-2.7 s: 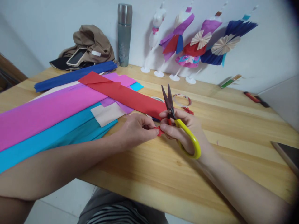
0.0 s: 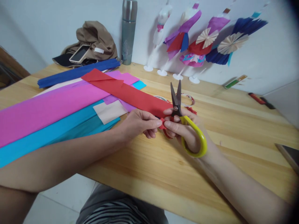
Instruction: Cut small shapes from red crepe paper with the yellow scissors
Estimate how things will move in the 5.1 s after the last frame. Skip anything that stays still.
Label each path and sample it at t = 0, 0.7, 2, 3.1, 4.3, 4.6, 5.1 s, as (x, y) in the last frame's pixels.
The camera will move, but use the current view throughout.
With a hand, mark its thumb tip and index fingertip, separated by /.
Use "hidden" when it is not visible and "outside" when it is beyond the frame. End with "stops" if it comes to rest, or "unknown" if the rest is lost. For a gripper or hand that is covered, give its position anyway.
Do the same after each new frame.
yellow-handled scissors: (184, 119) (180, 123) (185, 121) (180, 132) (176, 132) stops
small red crepe paper piece: (163, 124) (160, 127) (162, 126) (160, 109) (159, 113) stops
left hand: (163, 122)/(157, 130) (162, 127)/(157, 132) (163, 124)/(157, 131) (160, 106)/(157, 117) (159, 111)/(158, 118) (158, 110)/(156, 119) (160, 111)/(156, 118)
right hand: (160, 122)/(165, 114) (157, 126)/(162, 117) (160, 123)/(166, 114) (168, 129)/(154, 128) (160, 131)/(154, 129) (158, 130)/(154, 129) (158, 130)/(151, 127)

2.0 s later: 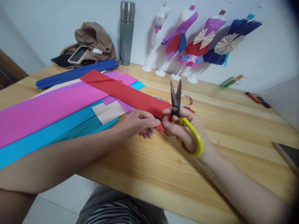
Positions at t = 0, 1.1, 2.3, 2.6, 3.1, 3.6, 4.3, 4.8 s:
yellow-handled scissors: (183, 121) (178, 131) (174, 131) (172, 131) (172, 131) (175, 127) (178, 130) (178, 131)
small red crepe paper piece: (160, 126) (158, 109) (158, 113) (157, 113) (157, 113) (157, 111) (158, 114) (156, 115)
left hand: (161, 124)/(156, 131) (159, 106)/(155, 117) (157, 111)/(157, 118) (156, 110)/(155, 119) (159, 111)/(154, 118) (156, 109)/(154, 117) (155, 114)/(153, 118) (152, 115)/(152, 119)
right hand: (159, 123)/(165, 114) (166, 128)/(153, 128) (159, 131)/(153, 129) (156, 130)/(153, 130) (157, 130)/(150, 127) (161, 125)/(153, 126) (163, 130)/(160, 131) (163, 133)/(160, 133)

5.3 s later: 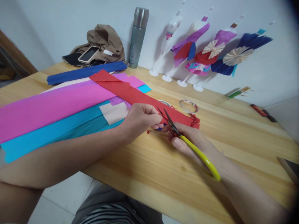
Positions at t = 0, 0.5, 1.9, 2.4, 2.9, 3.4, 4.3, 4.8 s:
yellow-handled scissors: (185, 137) (184, 137) (193, 133) (187, 138) (185, 137) (185, 136) (198, 132) (193, 132)
small red crepe paper piece: (164, 119) (164, 118) (166, 119) (165, 118) (164, 118) (164, 118) (168, 126) (169, 129)
left hand: (159, 119)/(161, 123) (159, 118)/(162, 122) (164, 118)/(163, 121) (163, 115)/(162, 120) (162, 116)/(162, 121) (162, 116)/(161, 120) (165, 126)/(164, 131) (166, 128)/(163, 134)

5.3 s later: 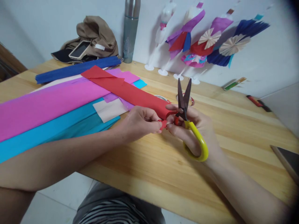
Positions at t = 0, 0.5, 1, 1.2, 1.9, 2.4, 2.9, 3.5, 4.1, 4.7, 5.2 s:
yellow-handled scissors: (189, 123) (191, 125) (184, 136) (184, 138) (184, 139) (183, 138) (184, 138) (185, 137) (184, 136) (181, 136) (177, 136)
small red crepe paper piece: (164, 125) (162, 116) (162, 116) (162, 117) (163, 118) (162, 119) (162, 118) (164, 117) (164, 116) (162, 118) (161, 118)
left hand: (163, 126)/(158, 130) (160, 116)/(158, 120) (159, 117)/(159, 119) (160, 118)/(159, 120) (164, 121)/(159, 122) (161, 122)/(160, 123) (160, 120)/(160, 122) (161, 118)/(161, 121) (164, 116)/(162, 120) (168, 117)/(165, 118) (167, 118)/(164, 120)
right hand: (164, 125)/(166, 111) (174, 125)/(169, 124) (160, 136)/(170, 133) (160, 137)/(169, 131) (162, 135)/(170, 130) (162, 135)/(168, 131) (161, 136)/(171, 133) (161, 135)/(175, 134) (161, 133)/(173, 133) (157, 133)/(174, 135) (155, 133)/(173, 134)

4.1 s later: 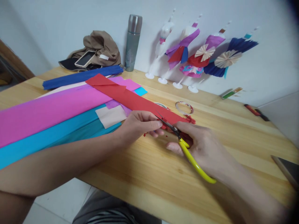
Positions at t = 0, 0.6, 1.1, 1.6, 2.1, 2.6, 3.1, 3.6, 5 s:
yellow-handled scissors: (183, 144) (180, 144) (177, 144) (200, 128) (196, 128) (197, 128) (189, 132) (190, 129) (189, 132)
small red crepe paper piece: (164, 124) (163, 126) (161, 126) (162, 123) (167, 130) (167, 131) (166, 137) (164, 131) (164, 133)
left hand: (164, 124)/(162, 128) (168, 125)/(165, 126) (167, 127)/(164, 127) (164, 124)/(160, 129) (167, 131)/(165, 136) (167, 132)/(164, 136) (166, 138)/(164, 142) (169, 137)/(165, 138) (165, 133)/(159, 136)
right hand: (161, 141)/(173, 141) (158, 141)/(174, 142) (155, 140)/(173, 142) (174, 125)/(179, 124) (170, 129)/(173, 121) (171, 130)/(173, 121) (165, 133)/(168, 126) (165, 128)/(170, 121) (166, 130)/(166, 126)

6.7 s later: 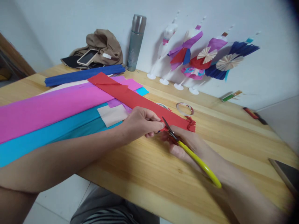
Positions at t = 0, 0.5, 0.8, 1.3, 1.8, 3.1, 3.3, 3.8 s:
left hand: (162, 127)/(161, 131) (162, 125)/(159, 130) (163, 124)/(159, 129) (163, 123)/(159, 130) (163, 125)/(160, 129) (165, 121)/(160, 128) (166, 124)/(160, 130) (169, 129)/(161, 133)

